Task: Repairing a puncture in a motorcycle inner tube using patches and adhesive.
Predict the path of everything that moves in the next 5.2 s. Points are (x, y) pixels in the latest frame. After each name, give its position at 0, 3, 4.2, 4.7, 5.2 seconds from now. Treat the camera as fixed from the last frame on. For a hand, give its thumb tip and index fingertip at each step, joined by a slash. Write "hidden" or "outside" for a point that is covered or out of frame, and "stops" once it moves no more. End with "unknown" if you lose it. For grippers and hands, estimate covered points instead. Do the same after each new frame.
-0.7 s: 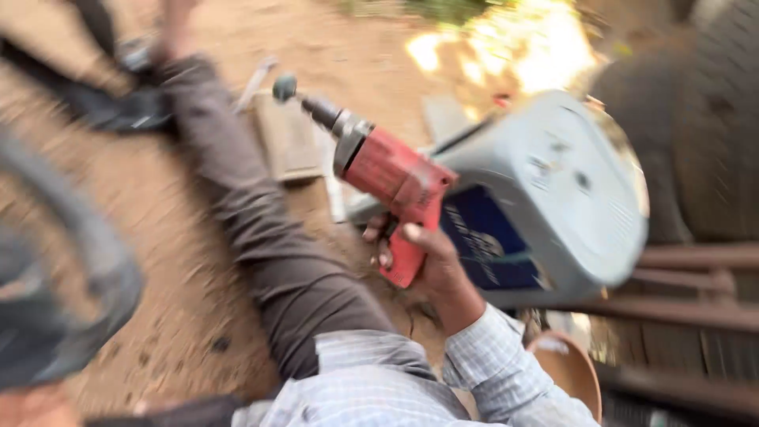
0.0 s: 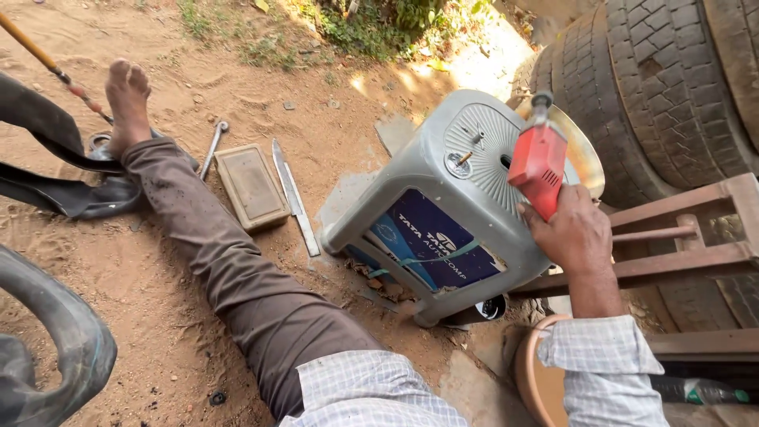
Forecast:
punctured rubber inner tube: (59, 338) outside (43, 416) (7, 425) (10, 425)
long thin metal tool: hidden hidden (277, 175) (255, 173) (247, 190)
left hand: (75, 131)/(130, 66) outside outside outside outside/(3, 422)
right hand: (518, 210)/(559, 199) (269, 147)/(266, 137) (272, 124)/(279, 141) (278, 125)/(278, 134) (271, 126)/(273, 131)

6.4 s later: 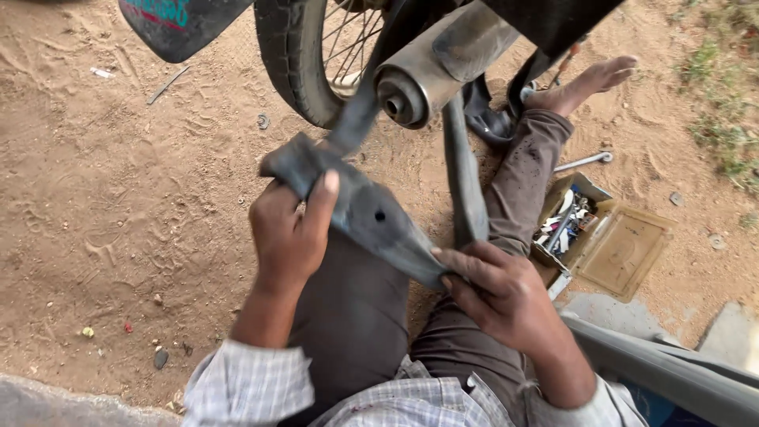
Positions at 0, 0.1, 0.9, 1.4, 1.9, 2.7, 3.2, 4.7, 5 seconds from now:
punctured rubber inner tube: (370, 213) (370, 229) (370, 228) (358, 233) (369, 224) (382, 191) (369, 190) (382, 211) (388, 227)
small red and white adhesive tube: hidden hidden hidden hidden (450, 275) (484, 274) (498, 273) hidden hidden
left hand: (330, 176)/(330, 188) (329, 205)/(331, 201) (306, 305)/(331, 322) (255, 237)/(248, 204) (332, 263)/(304, 215) (328, 166)/(375, 156) (288, 172)/(349, 157) (349, 208)/(347, 241) (359, 199)/(405, 214)
right hand: (449, 282)/(440, 254) (453, 287)/(441, 261) (440, 272)/(433, 249) (433, 271)/(427, 245) (451, 246)/(448, 230) (510, 246)/(505, 242) (502, 262)/(504, 256) (423, 289)/(409, 276) (462, 219)/(448, 232)

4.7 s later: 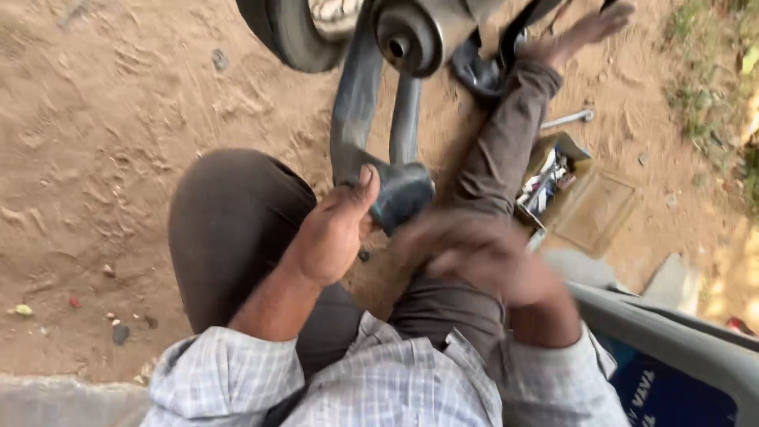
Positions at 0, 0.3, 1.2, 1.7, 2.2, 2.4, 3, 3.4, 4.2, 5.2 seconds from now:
punctured rubber inner tube: (394, 190) (401, 208) (389, 188) (388, 192) (374, 185) (371, 186) (384, 196) (390, 193) (399, 201) (398, 200)
left hand: (352, 185)/(351, 223) (367, 176)/(414, 193) (357, 171)/(394, 174) (329, 159)/(383, 163) (331, 162)/(367, 144) (332, 166)/(373, 145) (324, 158)/(389, 152) (333, 158)/(398, 155) (360, 172)/(412, 175) (306, 163)/(413, 179)
right hand: (440, 278)/(423, 263) (484, 201)/(467, 215) (467, 208)/(450, 172) (454, 215)/(432, 180) (394, 268)/(405, 221) (393, 268)/(404, 220) (469, 251)/(456, 223) (440, 262)/(413, 244) (499, 227)/(482, 191) (365, 321)/(372, 248)

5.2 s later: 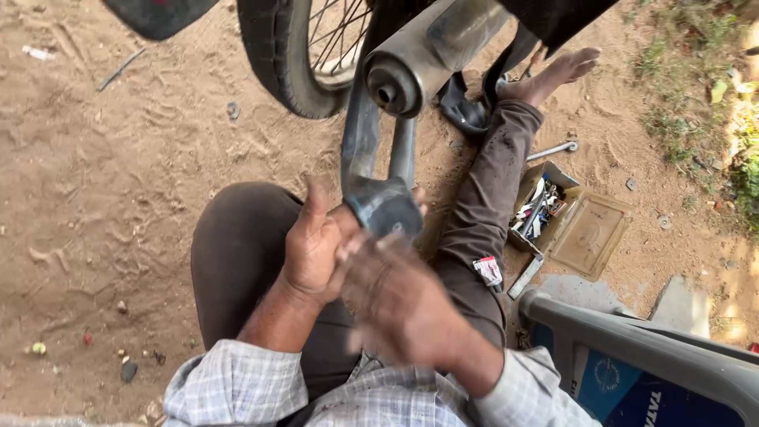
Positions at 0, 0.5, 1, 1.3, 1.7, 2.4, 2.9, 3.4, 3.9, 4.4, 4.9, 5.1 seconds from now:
punctured rubber inner tube: (385, 210) (384, 207) (390, 213) (390, 201) (389, 199) (380, 194) (372, 196) (374, 208) (379, 205) (391, 216) (379, 233) (390, 236)
left hand: (300, 179)/(401, 191) (311, 186)/(408, 197) (308, 185)/(398, 184) (302, 176)/(388, 169) (337, 180)/(386, 174) (316, 173)/(365, 166) (327, 179)/(378, 174) (322, 179)/(379, 179) (326, 176)/(382, 173) (326, 169)/(383, 161) (320, 197)/(311, 173) (327, 220)/(302, 180)
right hand: (359, 324)/(364, 256) (387, 310)/(377, 238) (448, 190)/(468, 147) (419, 236)/(443, 182) (413, 257)/(427, 196) (525, 215)/(467, 188) (374, 265)/(404, 200) (364, 342)/(354, 288) (379, 280)/(402, 233) (408, 256)/(409, 221) (449, 269)/(438, 236) (458, 275)/(440, 244)

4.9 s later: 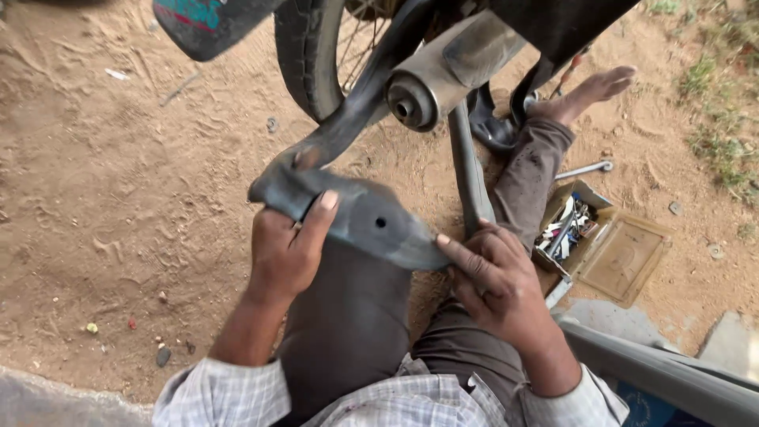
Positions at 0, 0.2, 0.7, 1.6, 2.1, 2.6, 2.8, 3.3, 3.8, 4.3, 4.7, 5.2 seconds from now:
punctured rubber inner tube: (370, 219) (383, 229) (402, 225) (401, 232) (394, 237) stops
small red and white adhesive tube: (506, 276) (506, 276) (506, 276) (506, 276) (506, 276) (531, 273) (513, 276) (475, 296) (464, 288) (451, 292) (449, 294) (441, 286)
left hand: (330, 197)/(325, 176) (338, 220)/(317, 183) (351, 225)/(306, 207) (337, 235)/(338, 198) (297, 263)/(308, 273) (316, 289)/(305, 288) (424, 320)/(410, 307) (461, 327)/(449, 307) (434, 309)/(435, 297) (428, 315)/(429, 291) (422, 294)/(416, 319) (417, 287)/(406, 312)
right hand: (452, 270)/(440, 236) (464, 278)/(445, 246) (455, 273)/(450, 247) (460, 279)/(453, 243) (546, 254)/(548, 238) (519, 285)/(535, 278) (514, 289)/(517, 283) (484, 301)/(480, 288) (494, 278)/(453, 279) (464, 288)/(452, 291) (456, 298)/(447, 287) (452, 292)/(445, 293)

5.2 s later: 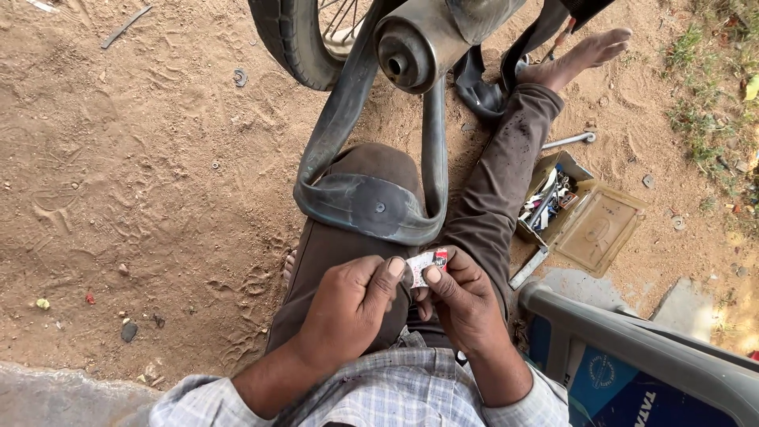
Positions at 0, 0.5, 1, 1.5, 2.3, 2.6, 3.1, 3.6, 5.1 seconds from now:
small red and white adhesive tube: (427, 264) (418, 242) (388, 182) (379, 180) (377, 182) (377, 182) (386, 185) (396, 194) (349, 221)
left hand: (399, 264)/(386, 290) (364, 244)/(369, 285) (328, 161)/(328, 175) (377, 170)/(380, 158) (375, 172)/(365, 175) (374, 172)/(363, 176) (384, 171)/(383, 165) (395, 181)/(396, 171) (372, 202)/(367, 191)
right hand: (434, 270)/(427, 270) (440, 239)/(423, 245) (401, 177)/(401, 175) (388, 179)/(398, 173) (380, 180)/(400, 172) (380, 179)/(396, 169) (391, 180)/(410, 173) (402, 186)/(420, 181) (380, 208)/(395, 200)

